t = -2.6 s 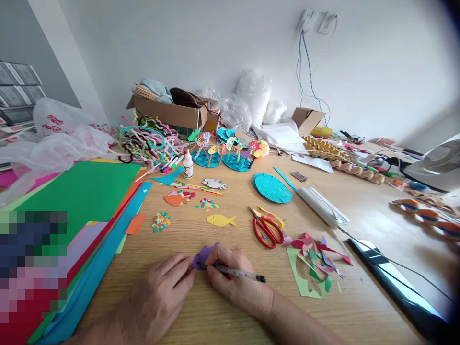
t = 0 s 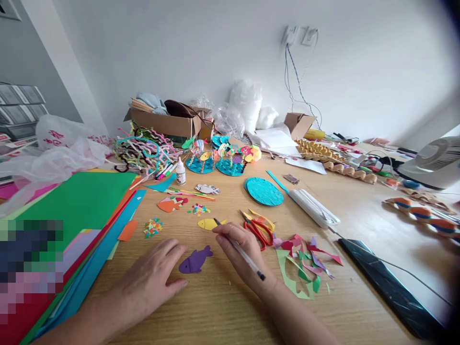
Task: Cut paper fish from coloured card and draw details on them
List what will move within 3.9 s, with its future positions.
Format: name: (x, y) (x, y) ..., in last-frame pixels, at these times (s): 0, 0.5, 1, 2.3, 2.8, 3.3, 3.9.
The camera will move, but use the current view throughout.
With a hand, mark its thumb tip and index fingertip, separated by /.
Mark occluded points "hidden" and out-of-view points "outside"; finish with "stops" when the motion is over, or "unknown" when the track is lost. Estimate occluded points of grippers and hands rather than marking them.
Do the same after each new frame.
pen with black tip and end: (239, 249) (242, 253) (233, 260) (225, 279) stops
left hand: (177, 270)/(188, 255) (184, 272)/(192, 270) (185, 279)/(199, 274) (189, 283)/(199, 273) (187, 285)/(200, 273) stops
right hand: (218, 237)/(212, 234) (219, 241)/(211, 243) (213, 259)/(210, 258) (206, 269)/(200, 268) (206, 269)/(201, 269) (206, 267)/(201, 268) (208, 265)/(203, 265)

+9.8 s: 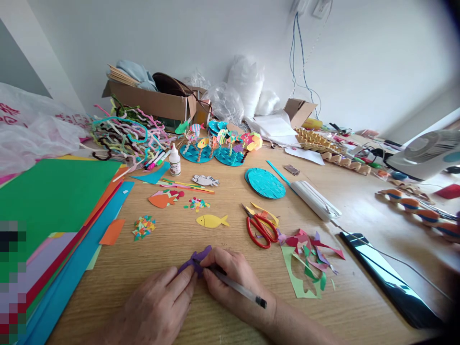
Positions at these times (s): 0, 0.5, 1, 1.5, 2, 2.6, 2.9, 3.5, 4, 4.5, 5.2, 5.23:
left hand: (189, 297)/(200, 281) (185, 297)/(203, 279) (182, 298)/(201, 278) (183, 296)/(202, 276) (187, 295)/(206, 275) (188, 296)/(202, 277) (188, 297)/(201, 280) (189, 295)/(199, 280) (189, 296)/(208, 274) (189, 294)/(209, 272) (185, 295)/(204, 278) (185, 294)/(203, 278)

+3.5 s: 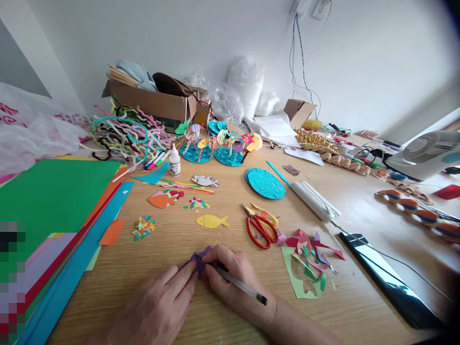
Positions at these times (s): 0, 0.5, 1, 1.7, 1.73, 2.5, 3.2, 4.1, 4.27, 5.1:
left hand: (189, 296)/(199, 281) (189, 296)/(208, 274) (189, 295)/(210, 272) (185, 295)/(204, 278) (185, 295)/(203, 278) (184, 296)/(204, 277) (185, 295)/(202, 277) (187, 295)/(201, 281) (188, 295)/(201, 281) (186, 296)/(203, 276)

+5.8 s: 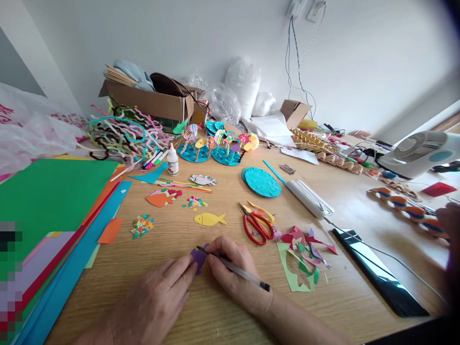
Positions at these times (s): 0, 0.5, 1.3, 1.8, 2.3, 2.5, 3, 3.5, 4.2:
purple paper fish: (198, 258) (197, 259) (191, 248) stops
pen with black tip and end: (234, 268) (239, 256) (231, 272) stops
left hand: (179, 281)/(200, 267) (175, 287)/(200, 279) (178, 272)/(192, 270) (178, 274)/(191, 265) stops
right hand: (212, 258)/(207, 258) (217, 252)/(216, 252) (211, 267)/(205, 267) stops

